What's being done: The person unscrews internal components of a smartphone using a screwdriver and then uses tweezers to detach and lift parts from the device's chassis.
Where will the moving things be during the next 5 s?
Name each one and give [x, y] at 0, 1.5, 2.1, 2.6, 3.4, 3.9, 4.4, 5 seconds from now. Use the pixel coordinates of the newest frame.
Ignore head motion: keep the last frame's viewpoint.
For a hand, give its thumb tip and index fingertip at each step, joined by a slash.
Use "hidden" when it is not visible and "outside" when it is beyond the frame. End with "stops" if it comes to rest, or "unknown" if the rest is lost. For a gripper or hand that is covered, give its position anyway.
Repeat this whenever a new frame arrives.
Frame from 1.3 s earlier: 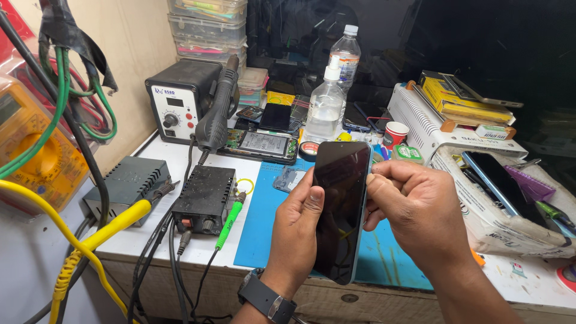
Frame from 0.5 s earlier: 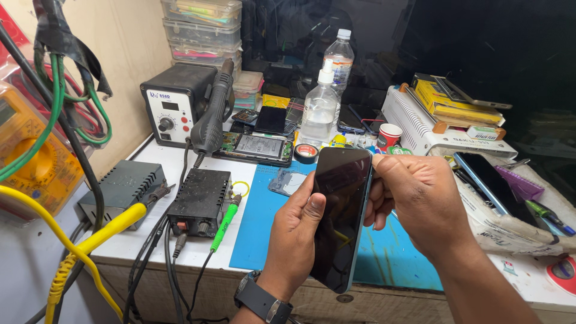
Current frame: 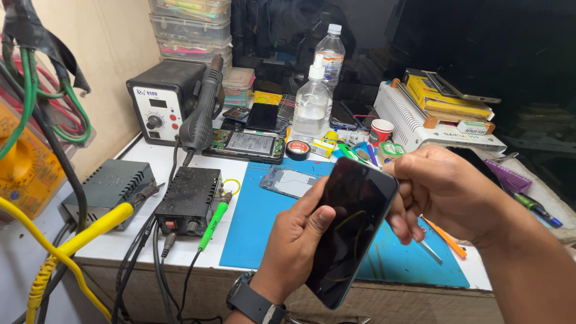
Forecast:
black smartphone body: [351, 229] [302, 187] [294, 191] [286, 188] [289, 198] [299, 201] [312, 197] [323, 203]
light blue phone midframe: [373, 239] [305, 187] [312, 185] [326, 185] [375, 204] [370, 211] [377, 206] [377, 206]
left hand: [332, 208]/[334, 176] [317, 201]/[303, 163] [301, 206]/[302, 164] [274, 192]/[305, 169] [268, 193]/[297, 160] [274, 196]/[309, 167] [291, 204]/[325, 184] [305, 223]/[340, 185]
right hand: [392, 166]/[390, 209] [332, 248]/[329, 193] [344, 230]/[346, 190] [359, 223]/[357, 191] [416, 223]/[407, 204] [406, 223]/[411, 213] [359, 219]/[360, 187] [345, 229]/[355, 189]

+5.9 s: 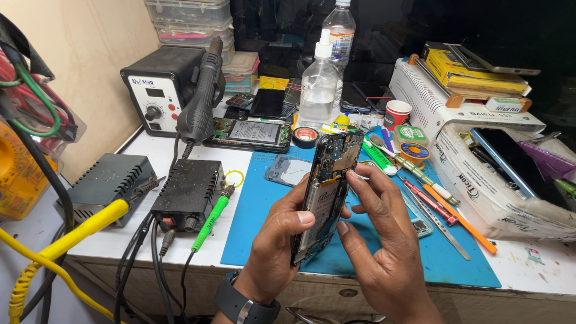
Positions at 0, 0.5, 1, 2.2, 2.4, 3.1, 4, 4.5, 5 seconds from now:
black smartphone body: [328, 196] [328, 196] [330, 194] [342, 202] [345, 203] [340, 200] [338, 200] [344, 202] [345, 199]
left hand: [305, 215]/[345, 174] [308, 219]/[347, 176] [313, 211]/[348, 174] [325, 225]/[360, 179] [326, 225]/[360, 182] [319, 219]/[357, 184] [314, 202]/[334, 176] [317, 208]/[336, 179] [317, 207]/[333, 178]
right hand: [340, 228]/[348, 175] [341, 224]/[348, 175] [351, 223]/[352, 171] [361, 223]/[380, 181] [367, 225]/[380, 206] [365, 247]/[364, 244] [363, 198]/[386, 166] [366, 193]/[366, 162] [371, 199]/[405, 155]

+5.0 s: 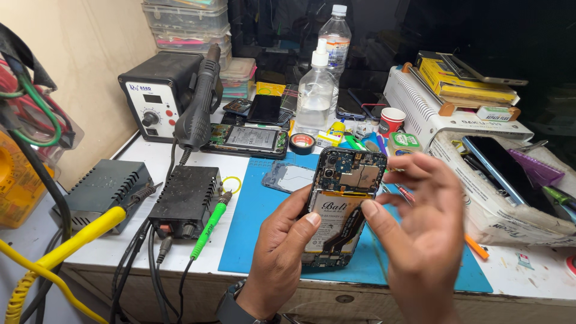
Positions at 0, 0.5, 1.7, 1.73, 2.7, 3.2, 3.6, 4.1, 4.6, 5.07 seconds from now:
black smartphone body: [342, 207] [340, 203] [344, 210] [344, 210] [351, 212] [353, 216] stops
left hand: [315, 215]/[330, 186] [316, 215]/[329, 182] [314, 220]/[331, 191] [315, 220]/[331, 191] [315, 228]/[331, 194] [315, 231]/[331, 197] [314, 230]/[330, 198] [316, 232]/[334, 200] [315, 227]/[331, 194] [317, 230]/[336, 197]
right hand: [368, 208]/[401, 165] [331, 212]/[347, 188] [366, 210]/[376, 173] [366, 210]/[376, 173] [372, 213]/[378, 184] [376, 221]/[378, 195] [376, 222]/[378, 200] [382, 220]/[387, 203] [372, 226]/[370, 191] [377, 226]/[372, 193]

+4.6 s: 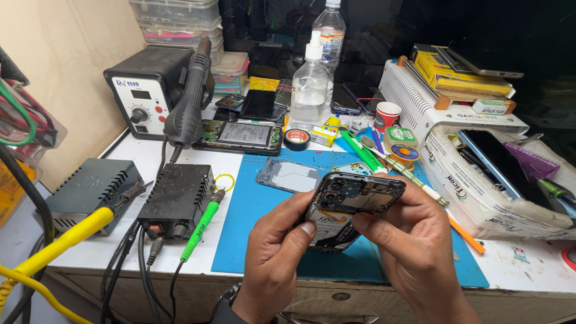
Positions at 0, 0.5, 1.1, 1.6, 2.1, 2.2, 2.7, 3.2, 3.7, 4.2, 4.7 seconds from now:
black smartphone body: [347, 212] [350, 214] [339, 208] [341, 208] [326, 202] stops
left hand: [309, 226]/[325, 191] [311, 229]/[330, 195] [301, 220]/[319, 189] [304, 221]/[319, 189] [326, 207]/[305, 152] [331, 203]/[305, 145] [333, 199]/[300, 139] [331, 209]/[316, 161] [333, 206]/[316, 166] [333, 206]/[317, 164] [335, 200]/[317, 164]
right hand: [367, 223]/[365, 188] [372, 223]/[366, 190] [366, 215]/[359, 190] [370, 212]/[364, 190] [356, 201]/[348, 174] [356, 201]/[349, 174] [350, 199]/[345, 178] [352, 211]/[347, 185] [351, 210]/[345, 179] [353, 209]/[347, 185] [352, 205]/[346, 184]

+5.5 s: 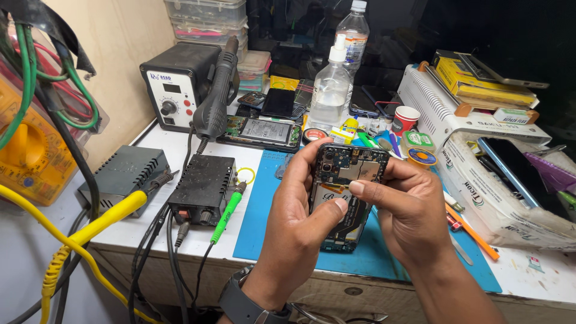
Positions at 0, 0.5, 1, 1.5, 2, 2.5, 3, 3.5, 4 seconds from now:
black smartphone body: [345, 196] [345, 194] [329, 186] [322, 185] [321, 185] [322, 190] [322, 190] [321, 193] [321, 194]
left hand: [341, 204]/[329, 141] [338, 217]/[330, 165] [325, 210]/[320, 175] [323, 207]/[312, 175] stops
right hand: [360, 189]/[358, 172] [362, 180]/[362, 169] [362, 188]/[352, 163] [344, 226]/[342, 199] [346, 228]/[344, 197] [347, 228]/[346, 196] [346, 230]/[348, 193] [344, 231]/[358, 189] [348, 227]/[359, 192]

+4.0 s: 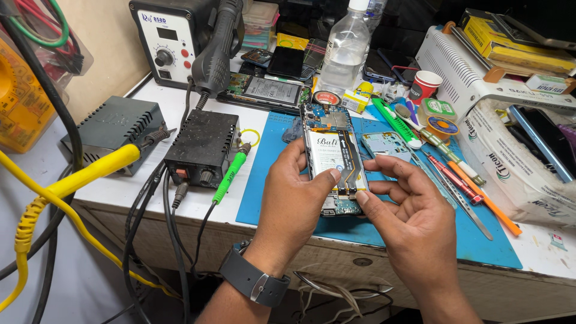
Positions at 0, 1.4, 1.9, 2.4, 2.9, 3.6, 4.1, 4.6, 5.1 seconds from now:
black smartphone body: [334, 160] [362, 165] [366, 166] [367, 166] [367, 163] [375, 167] [362, 160] [366, 166] [357, 157]
left hand: [336, 171]/[328, 140] [355, 141]/[356, 132] [358, 147]/[358, 132] [356, 161]/[360, 126] [358, 157]/[362, 120] [364, 164]/[370, 127] [356, 152]/[355, 124] [366, 169]/[368, 108] [360, 169]/[353, 108]
right hand: [363, 197]/[376, 159] [367, 205]/[365, 178] [373, 152]/[387, 109] [371, 147]/[394, 98] [377, 152]/[392, 95] [381, 154]/[395, 101] [342, 210]/[371, 139] [344, 204]/[371, 139] [341, 202]/[364, 130]

